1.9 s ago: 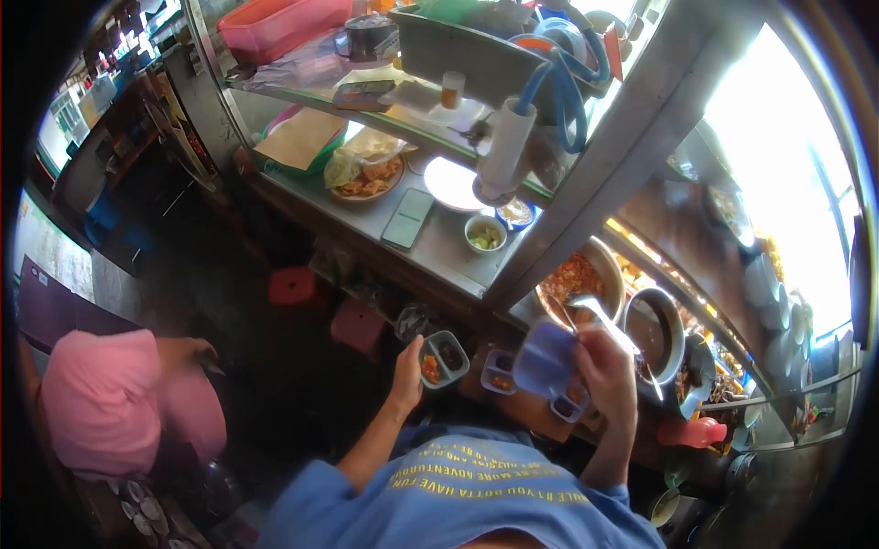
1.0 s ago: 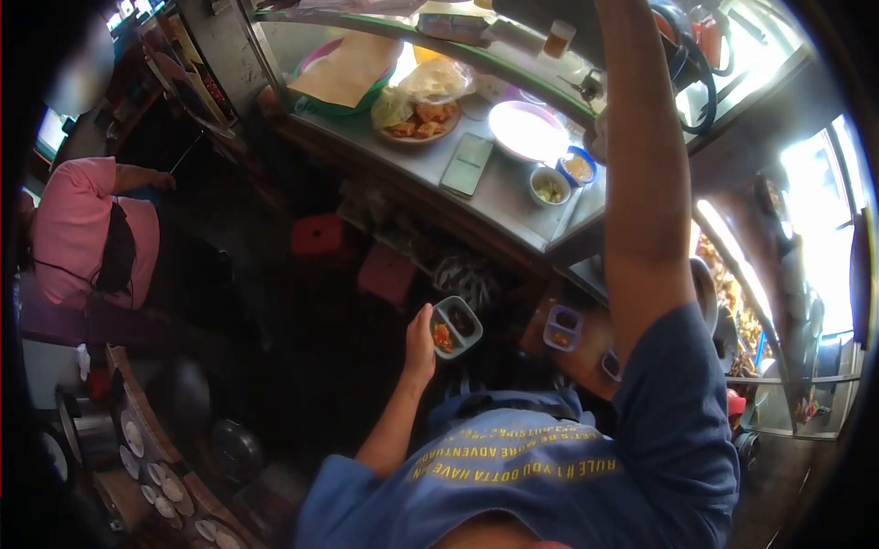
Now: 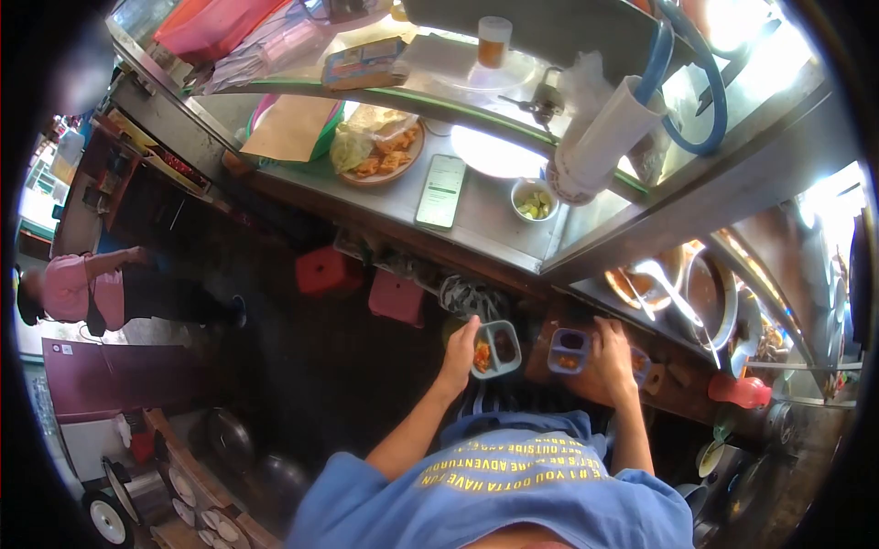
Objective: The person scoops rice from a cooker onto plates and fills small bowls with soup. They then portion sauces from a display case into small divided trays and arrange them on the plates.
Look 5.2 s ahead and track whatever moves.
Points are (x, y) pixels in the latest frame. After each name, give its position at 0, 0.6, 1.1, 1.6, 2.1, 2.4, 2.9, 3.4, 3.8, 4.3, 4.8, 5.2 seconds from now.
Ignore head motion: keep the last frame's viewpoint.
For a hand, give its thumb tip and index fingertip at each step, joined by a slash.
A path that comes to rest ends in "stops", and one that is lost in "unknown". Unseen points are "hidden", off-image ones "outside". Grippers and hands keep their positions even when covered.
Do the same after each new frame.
teal divided sauce tray: (494, 349) (521, 356) (528, 364) (553, 377) (563, 381) (567, 388) (532, 446) (421, 528) outside outside outside outside
purple divided sauce tray: (569, 351) (569, 350) (571, 343) (583, 330) (580, 336) (571, 336) (511, 392) (385, 493) outside outside outside outside
purple divided sauce tray: (640, 368) (640, 368) (640, 368) (640, 368) (624, 366) (621, 361) (610, 357) (464, 435) (339, 499) (248, 514) outside outside
left hand: (473, 318)/(486, 331) (514, 317)/(518, 338) (527, 326)/(529, 345) (564, 337)/(564, 345) (568, 342)/(567, 350) (559, 350)/(564, 356) (503, 422)/(514, 417) (384, 522)/(396, 510) outside outside outside outside
right hand: (599, 333)/(598, 319) (592, 327)/(590, 327) (592, 324)/(590, 323) (609, 317)/(608, 317) (653, 352)/(651, 348) (654, 378)/(650, 382) (636, 374)/(636, 377) (476, 465)/(482, 461) (329, 520)/(335, 517) (233, 525)/(235, 521) outside outside

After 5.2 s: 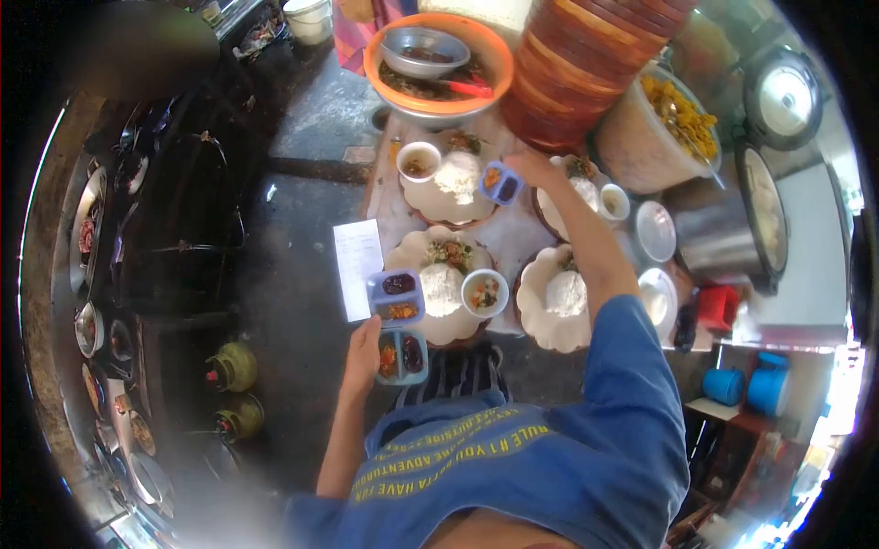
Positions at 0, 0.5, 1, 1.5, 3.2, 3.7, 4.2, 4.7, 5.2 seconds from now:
teal divided sauce tray: (401, 357) (437, 334) (485, 318) (423, 314) (381, 276) stops
purple divided sauce tray: (396, 296) (425, 276) (494, 240) (554, 179) stops
white paper slip: (358, 266) (358, 266) (358, 266) (358, 266) (358, 266) (358, 266) (358, 266) (370, 247) (376, 224)
left hand: (375, 319)/(393, 322) (408, 298)/(424, 304) (456, 282)/(470, 293) (391, 306)/(406, 304) (373, 334)/(370, 330) (417, 340)/(419, 341) (363, 321)/(365, 322) (348, 290)/(347, 289) (354, 269)/(352, 268)
right hand: (509, 167)/(511, 168) (494, 169)/(499, 169) (515, 221)/(513, 224) (548, 163)/(548, 163) (659, 347)/(661, 340) (681, 340)/(692, 322) (524, 363)/(518, 358) (468, 330)/(459, 331) (457, 329)/(446, 332)

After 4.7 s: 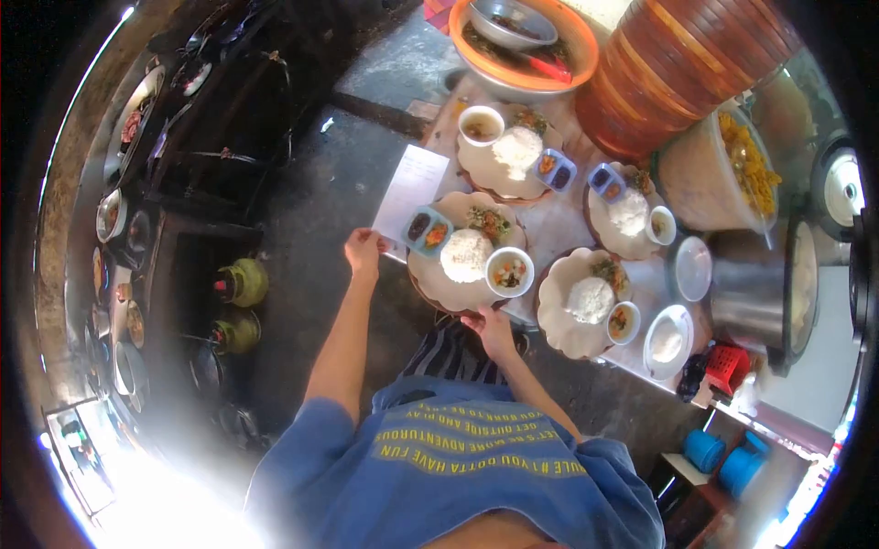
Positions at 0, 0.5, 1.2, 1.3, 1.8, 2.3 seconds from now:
scalloped plate with rice and soup bowl: (467, 253) (452, 252) (441, 240) stops
white paper slip: (409, 196) (421, 175) (424, 163) stops
left hand: (376, 232)/(375, 231) (387, 213)/(385, 212) (377, 204)/(382, 204) (375, 204)/(379, 205) (383, 155)/(382, 156) (471, 56)/(478, 58)
right hand: (483, 305)/(473, 303) (472, 300)/(460, 300) (457, 291)/(444, 291) (461, 294)/(449, 298) (548, 221)/(546, 225) (530, 216)/(531, 224)

